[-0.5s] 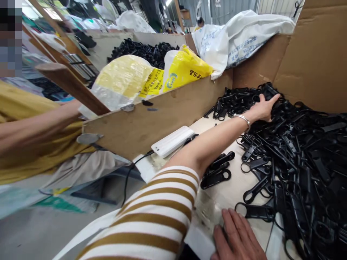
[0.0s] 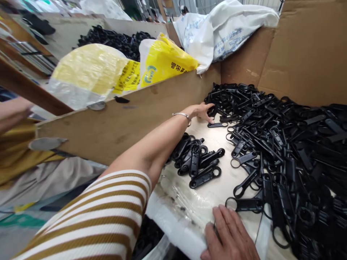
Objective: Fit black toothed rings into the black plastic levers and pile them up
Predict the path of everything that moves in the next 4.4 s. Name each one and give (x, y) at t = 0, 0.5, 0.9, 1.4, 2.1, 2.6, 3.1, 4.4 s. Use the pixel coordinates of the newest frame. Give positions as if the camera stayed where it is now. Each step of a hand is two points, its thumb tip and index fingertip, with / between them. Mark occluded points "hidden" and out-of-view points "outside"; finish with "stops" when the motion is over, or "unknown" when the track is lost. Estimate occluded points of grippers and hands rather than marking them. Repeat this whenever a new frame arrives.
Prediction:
left hand: (218, 111)/(216, 107) (256, 127)/(257, 110) (257, 108)/(270, 104) (213, 123)/(223, 113) (230, 128)/(236, 124) (266, 121)/(289, 116) unknown
right hand: (199, 246)/(205, 229) (201, 247)/(207, 228) (201, 249)/(207, 226) (202, 250)/(208, 228) (205, 246)/(208, 229) (206, 244)/(208, 232) (204, 250)/(210, 236) outside

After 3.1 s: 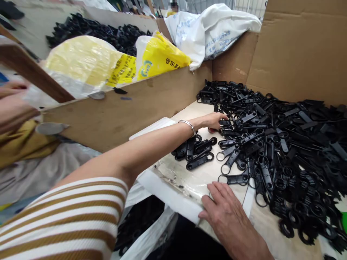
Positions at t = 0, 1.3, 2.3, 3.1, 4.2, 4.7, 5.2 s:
black plastic lever: hidden (233, 169) outside (273, 259) outside (157, 154) (158, 154)
black plastic lever: (234, 180) (234, 180) (234, 180) (234, 180) (234, 180) (240, 198) (251, 245)
black toothed ring: hidden hidden outside outside outside (157, 157) hidden
right hand: (200, 216)/(204, 205) (244, 249)/(235, 238) outside outside/(289, 257) outside/(263, 253) (249, 209)/(234, 196) (250, 247)/(245, 229)

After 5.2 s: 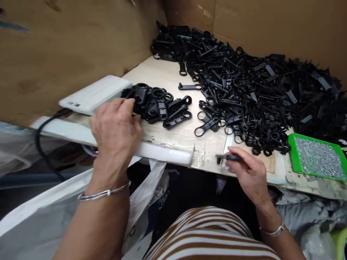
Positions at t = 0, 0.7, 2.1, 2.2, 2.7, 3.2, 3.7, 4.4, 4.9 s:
black plastic lever: (230, 157) (235, 165) (242, 165) (246, 171) (167, 128) (117, 122) stops
black plastic lever: (207, 127) (207, 127) (207, 127) (207, 127) (207, 127) (219, 147) (234, 171) (241, 166) (239, 162)
black toothed ring: hidden (256, 150) (246, 162) (250, 169) (170, 126) (136, 121) stops
black toothed ring: hidden hidden hidden hidden hidden hidden hidden (268, 151) (266, 161)
left hand: (139, 112)/(134, 99) (247, 169)/(248, 163) (248, 176)/(248, 159) (248, 180)/(249, 161) (166, 135)/(168, 122) (202, 133)/(203, 128) (244, 172)/(252, 166) (252, 172)/(251, 156) (246, 170)/(246, 154)
right hand: (230, 159)/(226, 150) (259, 155)/(255, 150) (252, 170)/(247, 159) (249, 172)/(243, 163) (227, 161)/(222, 157) (242, 168)/(236, 164) (250, 161)/(242, 152) (268, 155)/(265, 155) (270, 161)/(268, 161)

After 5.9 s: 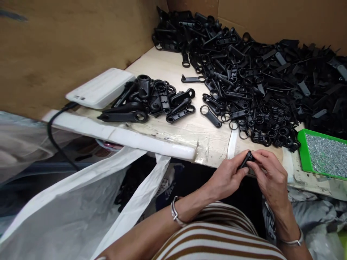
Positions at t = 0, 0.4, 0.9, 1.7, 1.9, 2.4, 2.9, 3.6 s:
black plastic lever: (245, 161) (252, 169) (179, 124) (158, 121) (154, 120) stops
black plastic lever: (211, 116) (211, 116) (211, 116) (217, 133) (226, 153) (240, 155) (235, 159) (228, 151)
black toothed ring: (250, 156) (257, 168) (181, 122) (166, 113) (163, 112) stops
black toothed ring: hidden hidden hidden hidden hidden (285, 147) (266, 160) (244, 167)
left hand: (251, 171)/(257, 156) (255, 174)/(260, 162) (178, 125)/(183, 117) (160, 108)/(160, 106) (207, 137)/(207, 126) (248, 162)/(248, 146) (246, 152)/(249, 147) (222, 129)/(228, 145)
right hand: (252, 163)/(248, 155) (257, 171)/(251, 161) (218, 137)/(215, 128) (227, 140)/(223, 142) (235, 154)/(231, 156) (282, 148)/(280, 142) (269, 159)/(264, 154) (249, 165)/(240, 160)

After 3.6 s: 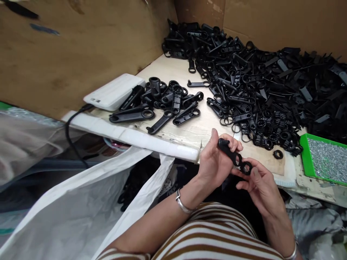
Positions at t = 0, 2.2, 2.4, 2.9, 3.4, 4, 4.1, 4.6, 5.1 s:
black plastic lever: (230, 152) (234, 157) (211, 139) hidden hidden (147, 117) stops
black plastic lever: (198, 84) (198, 84) (198, 84) (193, 81) (196, 87) (202, 107) (216, 128) (259, 164) (254, 165)
black toothed ring: (246, 168) (237, 155) (214, 137) hidden hidden (151, 107) stops
black toothed ring: (278, 155) (278, 155) (278, 155) (278, 155) (278, 155) (278, 155) (278, 155) (277, 152) (260, 160)
left hand: (224, 131)/(230, 147) (237, 162)/(240, 160) (206, 141)/(213, 137) (155, 108)/(162, 106) (148, 103)/(153, 99) (200, 119)/(213, 121) (225, 132)/(229, 131) (265, 171)/(265, 160) (262, 176)/(271, 159)
right hand: (250, 167)/(242, 161) (236, 158)/(228, 147) (216, 138)/(205, 132) (192, 84)/(189, 79) (194, 86)/(189, 82) (215, 124)/(199, 126) (228, 156)/(212, 155) (277, 156)/(274, 148) (260, 167)/(260, 158)

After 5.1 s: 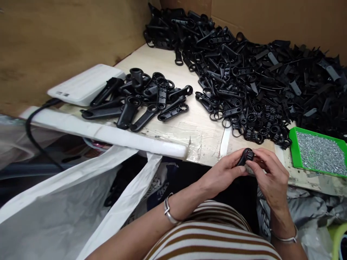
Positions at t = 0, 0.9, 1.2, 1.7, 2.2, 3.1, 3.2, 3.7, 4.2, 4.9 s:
black plastic lever: (243, 159) (246, 163) (245, 166) (238, 163) (197, 147) (123, 117) stops
black plastic lever: (232, 112) (232, 112) (232, 112) (232, 112) (230, 112) (239, 159) (240, 163) (241, 160) stops
black toothed ring: (250, 155) (250, 157) (248, 161) (241, 161) hidden hidden hidden hidden hidden hidden
black toothed ring: hidden hidden hidden hidden hidden hidden (285, 144) (264, 154) (262, 156) (247, 155)
left hand: (251, 170)/(260, 153) (244, 174)/(252, 153) (246, 173)/(249, 156) (236, 169)/(244, 153) (143, 104)/(154, 96) (249, 154)/(245, 149) (252, 158)/(247, 154) (252, 164)/(249, 152) (247, 165)/(246, 150) (247, 169)/(256, 155)
right hand: (250, 161)/(250, 152) (250, 162)/(252, 156) (252, 168)/(251, 161) (238, 163)/(232, 155) (236, 116)/(231, 108) (283, 147)/(282, 141) (281, 145)/(283, 136) (267, 158)/(264, 148) (263, 161)/(258, 152) (249, 161)/(248, 152)

